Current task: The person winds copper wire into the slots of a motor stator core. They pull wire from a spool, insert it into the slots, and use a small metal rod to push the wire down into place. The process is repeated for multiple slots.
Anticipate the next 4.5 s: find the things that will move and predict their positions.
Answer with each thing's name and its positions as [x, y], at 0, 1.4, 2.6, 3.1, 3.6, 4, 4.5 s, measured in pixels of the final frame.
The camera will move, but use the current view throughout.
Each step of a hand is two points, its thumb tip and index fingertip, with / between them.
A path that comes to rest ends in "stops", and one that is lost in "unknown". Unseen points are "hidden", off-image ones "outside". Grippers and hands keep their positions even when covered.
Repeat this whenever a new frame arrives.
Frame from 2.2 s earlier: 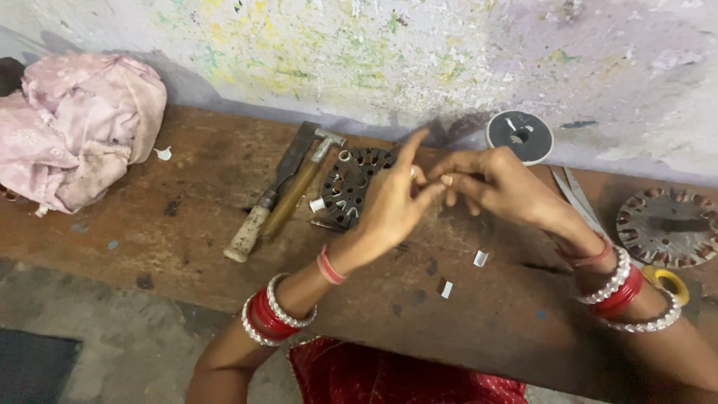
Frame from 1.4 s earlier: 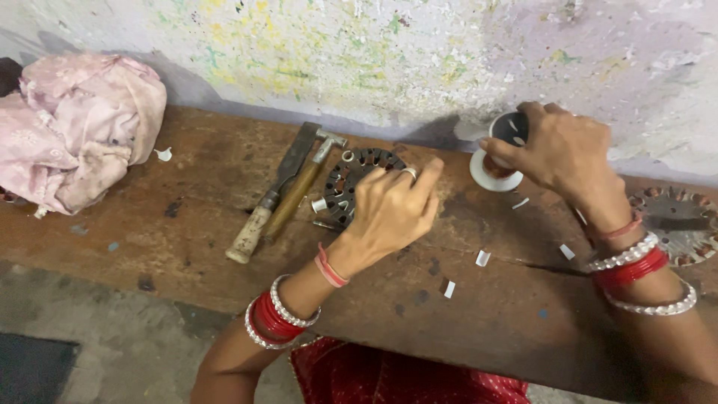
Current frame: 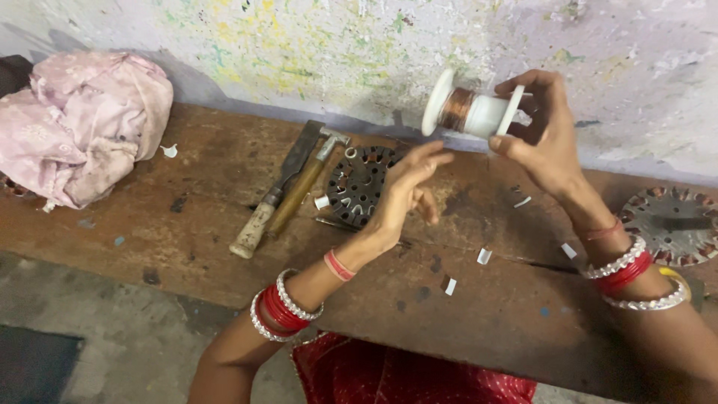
white spool of copper wire: [473, 112] [524, 89] [482, 117] [485, 114] [539, 137] [509, 115] [499, 126]
left hand: [427, 166]/[435, 147] [458, 256]/[456, 181] [456, 140]/[486, 160] [470, 166]/[475, 173] [461, 170]/[471, 182] [478, 176]/[483, 185] [480, 179]/[482, 193]
right hand: [493, 143]/[518, 87] [534, 119]/[576, 68] [494, 166]/[509, 102] [499, 157]/[516, 89] [587, 99]/[525, 92] [542, 119]/[540, 85] [528, 135]/[529, 101]

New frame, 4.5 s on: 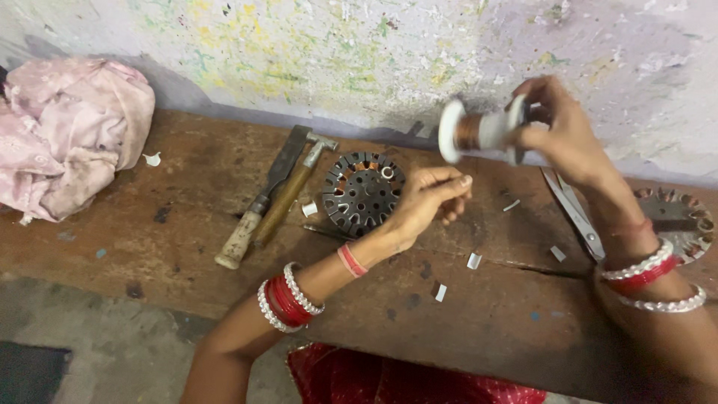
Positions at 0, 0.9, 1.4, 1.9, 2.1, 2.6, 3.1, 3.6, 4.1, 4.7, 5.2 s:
white spool of copper wire: [482, 130] [523, 211] [521, 193] [477, 149] [466, 148] [522, 173] [531, 163] [528, 144] [523, 145] [492, 158] [497, 170]
left hand: [465, 182]/[468, 196] [468, 188]/[468, 203] [469, 198]/[478, 205] [475, 193]/[484, 197] [472, 196]/[475, 198] [472, 196]/[478, 192] [479, 204]/[483, 211] [479, 203]/[484, 212] [475, 200]/[478, 212] [453, 193]/[469, 168] [444, 199]/[457, 150]
right hand: [511, 139]/[512, 105] [549, 190]/[499, 168] [579, 171]/[511, 156] [518, 144]/[496, 119] [509, 147]/[490, 120] [548, 167]/[493, 141] [562, 159]/[519, 139] [548, 150]/[517, 117] [543, 156]/[518, 117] [493, 188]/[496, 125] [478, 188]/[485, 117]

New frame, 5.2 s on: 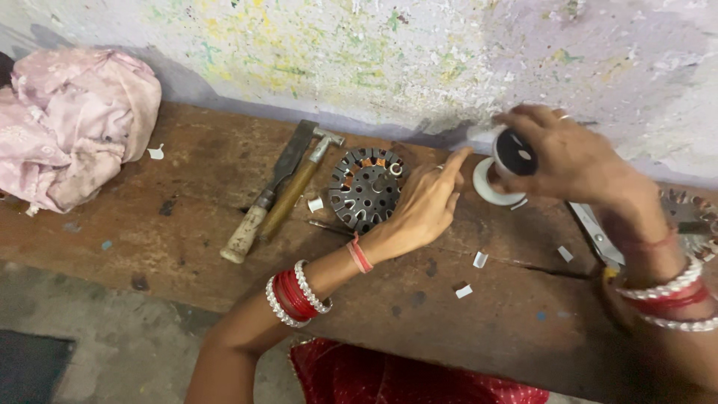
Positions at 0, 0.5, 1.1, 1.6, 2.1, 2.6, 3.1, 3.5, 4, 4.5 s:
dark slotted stator core with shaft: [369, 189] [369, 189] [385, 200] [380, 195] [373, 191] stops
left hand: [450, 195]/[464, 146] [466, 180]/[491, 133] [413, 193]/[402, 145] [381, 189]/[381, 148] [369, 176]/[379, 152] [367, 171]/[369, 147] [368, 171]/[370, 145] [366, 172]/[370, 148] [368, 172]/[371, 149] [369, 179]/[380, 155]
right hand: [485, 183]/[493, 113] [482, 165]/[500, 106] [426, 193]/[427, 175] [421, 179]/[422, 169] [428, 181]/[426, 175] [431, 195]/[429, 161] [413, 190]/[412, 182] [416, 191]/[415, 187] [432, 178]/[433, 176] [462, 155]/[460, 158]

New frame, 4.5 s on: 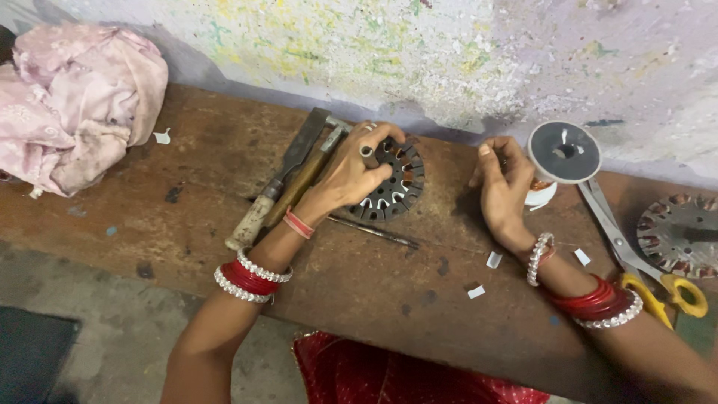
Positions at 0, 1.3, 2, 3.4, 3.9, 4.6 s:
right hand: [484, 147]/[482, 150] [438, 184]/[438, 183] [446, 159]/[446, 158] [457, 166]/[450, 169] [437, 171]/[436, 156] [445, 193]/[446, 186]

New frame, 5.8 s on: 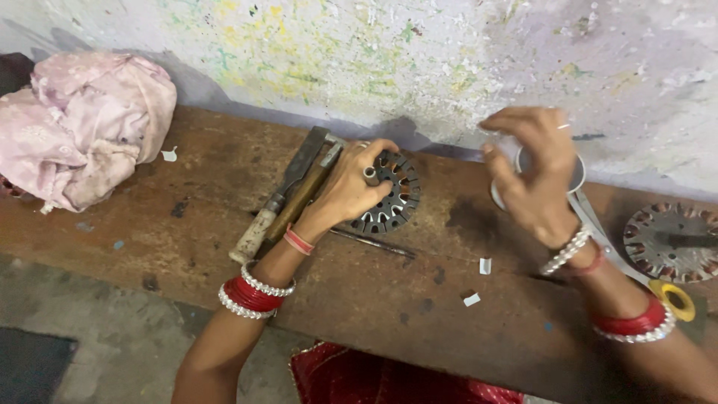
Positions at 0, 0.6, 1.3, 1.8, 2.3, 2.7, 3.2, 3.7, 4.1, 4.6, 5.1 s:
right hand: [497, 149]/[491, 131] [416, 197]/[411, 180] [437, 197]/[434, 195] [466, 175]/[467, 173] [454, 173]/[454, 171] [430, 181]/[428, 175] [429, 177]/[431, 173] [433, 177]/[433, 173] [438, 178]/[437, 175] [441, 177]/[433, 177] [426, 196]/[426, 189]

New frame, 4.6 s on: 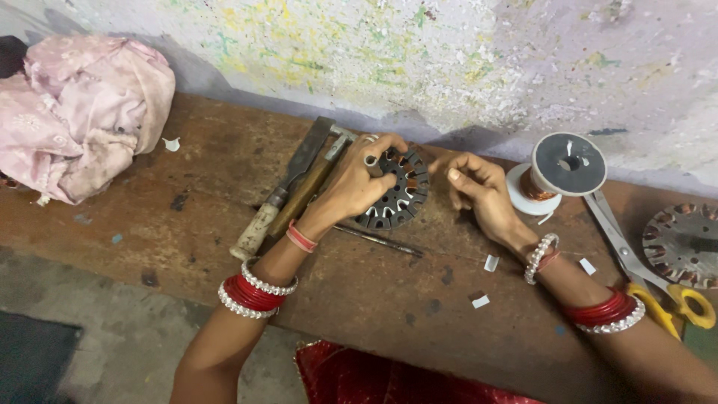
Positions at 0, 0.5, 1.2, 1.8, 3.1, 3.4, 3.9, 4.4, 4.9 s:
right hand: [454, 173]/[446, 173] [438, 192]/[437, 186] [446, 183]/[448, 184] [440, 184]/[436, 182] [460, 170]/[458, 167] [470, 158]/[467, 159] [454, 182]/[480, 153] [440, 187]/[437, 179] [438, 196]/[439, 195]

